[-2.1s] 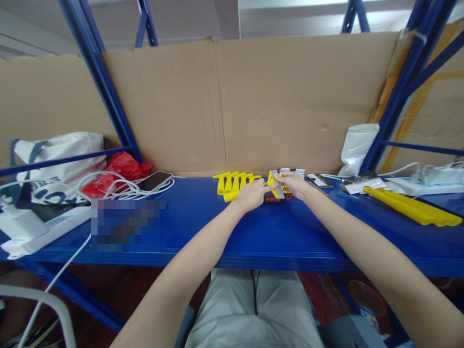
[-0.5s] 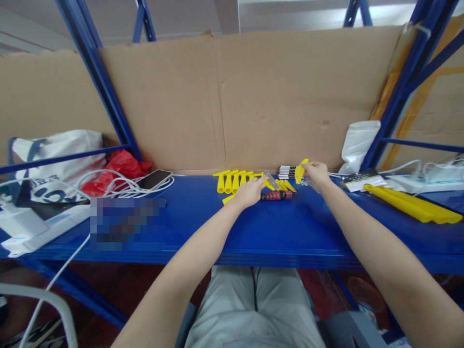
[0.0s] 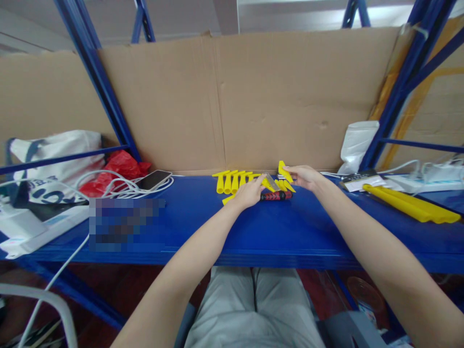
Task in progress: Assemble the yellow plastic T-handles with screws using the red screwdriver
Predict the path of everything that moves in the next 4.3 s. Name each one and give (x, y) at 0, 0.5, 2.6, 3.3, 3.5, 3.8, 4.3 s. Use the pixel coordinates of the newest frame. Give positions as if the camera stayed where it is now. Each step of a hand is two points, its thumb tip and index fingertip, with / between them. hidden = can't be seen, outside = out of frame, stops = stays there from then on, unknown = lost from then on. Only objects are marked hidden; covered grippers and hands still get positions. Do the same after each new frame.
small yellow clamp plate: (285, 173) (274, 182) (275, 184) (277, 187) (277, 187) (277, 187) (271, 180)
left hand: (263, 187)/(265, 174) (265, 188)/(265, 180) (267, 189)/(268, 188) (268, 190)/(270, 191) (268, 190)/(270, 191) (269, 190)/(271, 189) (265, 186)/(265, 172)
right hand: (282, 170)/(281, 172) (268, 175)/(274, 180) (291, 178)/(288, 180) (275, 177)/(275, 179) (275, 177)/(275, 179) (274, 175)/(275, 168) (270, 181)/(274, 184)

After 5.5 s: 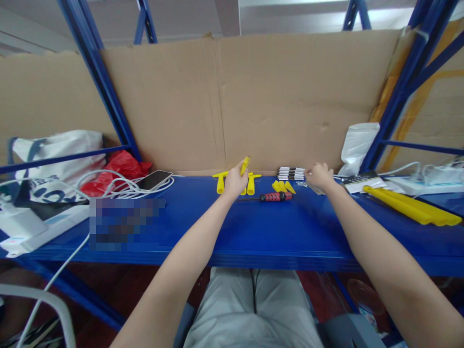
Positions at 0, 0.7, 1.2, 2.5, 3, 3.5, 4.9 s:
yellow plastic T-handle: (241, 171) (244, 201) stops
red and black screwdriver: (275, 197) (275, 197) (275, 197) (275, 197) (275, 197) (275, 196) (294, 163)
small yellow clamp plate: (246, 163) (258, 178) (258, 179) (260, 178) (260, 177) (253, 177) (253, 180)
left hand: (246, 170)/(248, 166) (260, 187)/(258, 186) (260, 187)/(258, 185) (264, 188)/(262, 185) (265, 186)/(262, 183) (257, 184)/(256, 182) (258, 186)/(257, 184)
right hand: (306, 172)/(304, 175) (308, 183)/(306, 186) (305, 187)/(305, 189) (269, 183)/(272, 179) (269, 181)/(271, 176) (287, 201)/(284, 196) (312, 143)/(314, 152)

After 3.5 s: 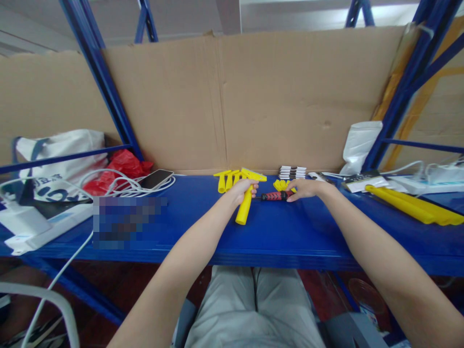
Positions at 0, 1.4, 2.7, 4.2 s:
red and black screwdriver: (276, 195) (296, 161) stops
right hand: (288, 200)/(285, 195) (313, 142)/(316, 151) (315, 141)/(317, 150) (312, 143)/(308, 145)

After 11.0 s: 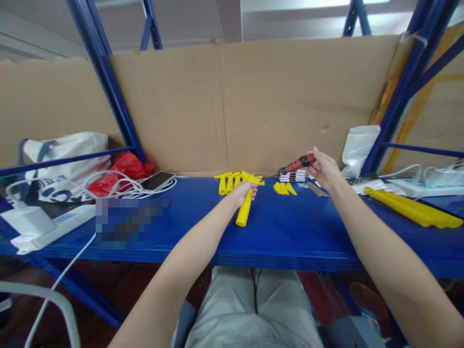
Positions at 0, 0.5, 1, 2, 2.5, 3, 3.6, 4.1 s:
yellow plastic T-handle: (246, 203) (246, 202) (246, 203) (246, 201) (246, 202) (250, 199) (254, 192) (252, 187)
red and black screwdriver: (295, 165) (295, 165) (294, 163) (292, 176) (280, 189) (273, 198) stops
small yellow clamp plate: (253, 180) (253, 179) (253, 180) (253, 179) (253, 179) (253, 175) (267, 177) (263, 179)
left hand: (257, 186)/(257, 184) (257, 185)/(256, 184) (257, 186)/(256, 184) (257, 185)/(257, 183) (257, 185)/(258, 183) (258, 188)/(257, 177) (260, 188)/(267, 173) (256, 191)/(265, 178)
right hand: (314, 146)/(309, 154) (313, 148)/(309, 154) (310, 149)/(314, 157) (300, 156)/(311, 164) (288, 185)/(292, 183) (285, 202)/(287, 198) unknown

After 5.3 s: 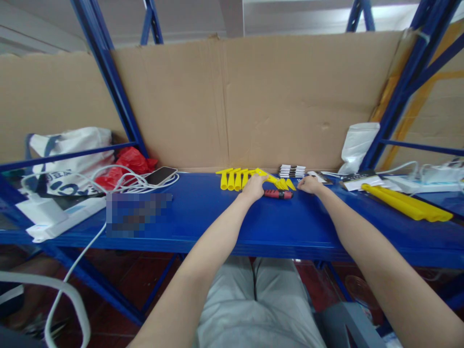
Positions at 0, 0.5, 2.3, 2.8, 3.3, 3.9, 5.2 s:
yellow plastic T-handle: (257, 181) (262, 180) (260, 181) (256, 192) stops
left hand: (259, 186)/(270, 178) (263, 186)/(274, 177) (263, 185)/(273, 172) (263, 184)/(260, 169) (263, 185)/(261, 169) (265, 183)/(263, 168) (269, 184)/(265, 171)
right hand: (299, 187)/(297, 188) (277, 174)/(276, 177) (285, 171)/(281, 174) (309, 181)/(305, 181) (308, 183)/(305, 183) (307, 181)/(305, 182) (296, 180)/(292, 183)

